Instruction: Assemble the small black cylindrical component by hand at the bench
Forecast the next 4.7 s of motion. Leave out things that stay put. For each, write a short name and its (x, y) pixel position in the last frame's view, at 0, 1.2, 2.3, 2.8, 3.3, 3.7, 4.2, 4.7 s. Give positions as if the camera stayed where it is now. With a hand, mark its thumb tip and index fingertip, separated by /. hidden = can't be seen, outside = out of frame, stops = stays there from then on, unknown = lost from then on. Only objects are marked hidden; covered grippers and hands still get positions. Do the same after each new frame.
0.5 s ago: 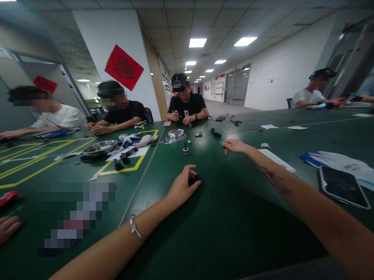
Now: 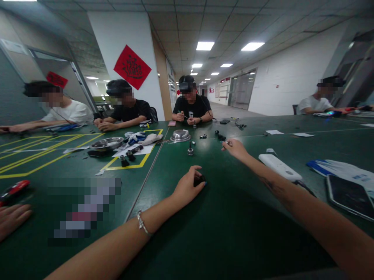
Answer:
left hand: (203, 184)/(202, 169) (205, 188)/(204, 170) (207, 187)/(206, 172) (206, 187)/(205, 170) (207, 187)/(205, 168) (206, 187)/(206, 169) (209, 191)/(207, 168) (209, 193)/(207, 167)
right hand: (222, 144)/(223, 148) (203, 185)/(203, 175) (205, 180)/(200, 173) (206, 181)/(206, 178) (207, 181)/(204, 176) (206, 181)/(207, 175) (206, 180)/(207, 178) (207, 184)/(204, 184)

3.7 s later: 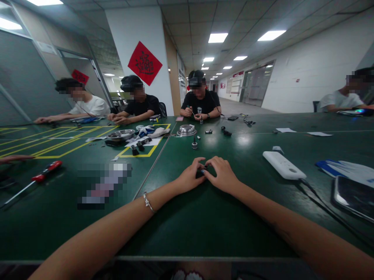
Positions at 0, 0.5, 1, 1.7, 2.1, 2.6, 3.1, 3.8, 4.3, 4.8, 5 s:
black cylindrical component: (200, 171) (201, 174) (200, 172) (199, 173) (201, 172) (205, 171) (177, 148) hidden hidden hidden hidden
left hand: (205, 177)/(206, 161) (207, 181)/(207, 160) (207, 182)/(207, 159) (207, 183)/(207, 160) (205, 180)/(205, 159) (205, 179)/(211, 164) (176, 152)/(179, 146) (136, 146)/(130, 144) (141, 146)/(136, 146) (153, 151)/(151, 151) (160, 150)/(159, 149)
right hand: (205, 171)/(206, 167) (205, 171)/(206, 169) (206, 174)/(203, 174) (204, 175)/(201, 174) (204, 175)/(203, 170) (204, 176)/(209, 167) (220, 153)/(218, 150) (213, 159)/(210, 153) (209, 165)/(206, 159) stops

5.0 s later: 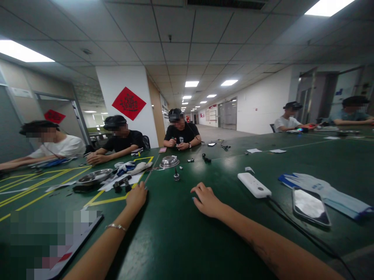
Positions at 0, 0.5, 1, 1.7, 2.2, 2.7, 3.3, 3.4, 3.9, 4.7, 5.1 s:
left hand: (143, 189)/(142, 189) (191, 199)/(189, 194) (185, 196)/(188, 188) (193, 205)/(192, 188) (193, 205)/(193, 187) (194, 207)/(193, 187) (195, 207)/(196, 190) (194, 207)/(197, 191) (194, 207)/(196, 191) (194, 207)/(192, 184) (194, 206)/(191, 181)

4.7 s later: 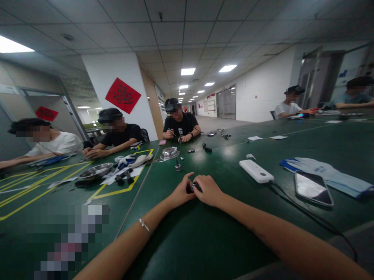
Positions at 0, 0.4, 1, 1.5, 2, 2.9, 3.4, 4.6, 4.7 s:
left hand: (197, 195)/(194, 174) (196, 194)/(192, 171) (197, 193)/(192, 169) (197, 195)/(191, 169) (197, 195)/(186, 166) (197, 194)/(190, 168) (197, 195)/(191, 167) (118, 188)/(107, 184) (119, 186)/(105, 180)
right hand: (195, 187)/(194, 186) (192, 187)/(196, 181) (195, 185)/(197, 184) (193, 189)/(197, 186) (194, 186)/(193, 187) (194, 187)/(196, 187) (196, 190)/(197, 187) (195, 183)/(194, 178) (196, 183)/(194, 177)

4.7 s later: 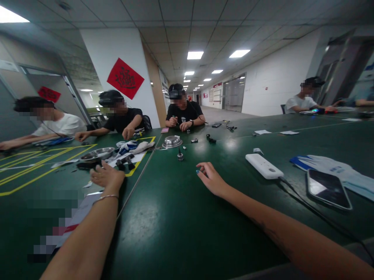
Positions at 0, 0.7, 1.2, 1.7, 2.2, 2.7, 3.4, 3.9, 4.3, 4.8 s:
black cylindrical component: (120, 165) hidden hidden hidden hidden hidden hidden (172, 165) (196, 176) (191, 177)
left hand: (118, 170)/(104, 163) (121, 166)/(120, 163) (127, 165)/(123, 166) unknown
right hand: (198, 173)/(197, 167) (200, 175)/(196, 168) (197, 181)/(191, 174) (199, 182)/(191, 176) (200, 182)/(192, 177) (198, 183)/(191, 178) (198, 183)/(191, 178) (202, 182)/(192, 163) (197, 177)/(193, 166) (195, 178)/(191, 175)

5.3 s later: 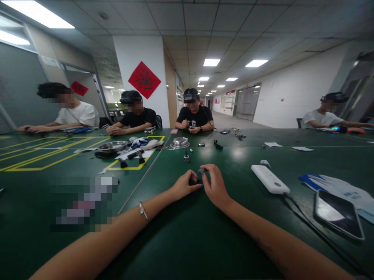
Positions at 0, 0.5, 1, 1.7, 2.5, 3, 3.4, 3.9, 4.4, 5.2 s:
black cylindrical component: (193, 180) (195, 182) (195, 182) (195, 181) (197, 183) (195, 182) (195, 183) (193, 182) (196, 181) (138, 161)
left hand: (200, 186)/(196, 178) (201, 189)/(196, 171) (201, 189)/(197, 172) (200, 188)/(199, 173) (200, 188)/(198, 171) (198, 188)/(196, 172) (198, 188)/(196, 171) (197, 188)/(196, 165) (197, 189)/(202, 171) (137, 165)/(139, 163)
right hand: (205, 175)/(200, 168) (201, 182)/(196, 179) (199, 183)/(195, 179) (198, 181)/(197, 178) (197, 182)/(198, 180) (199, 184)/(198, 173) (198, 179)/(197, 179) (199, 179)/(195, 180) (193, 185)/(199, 179) (197, 182)/(197, 176)

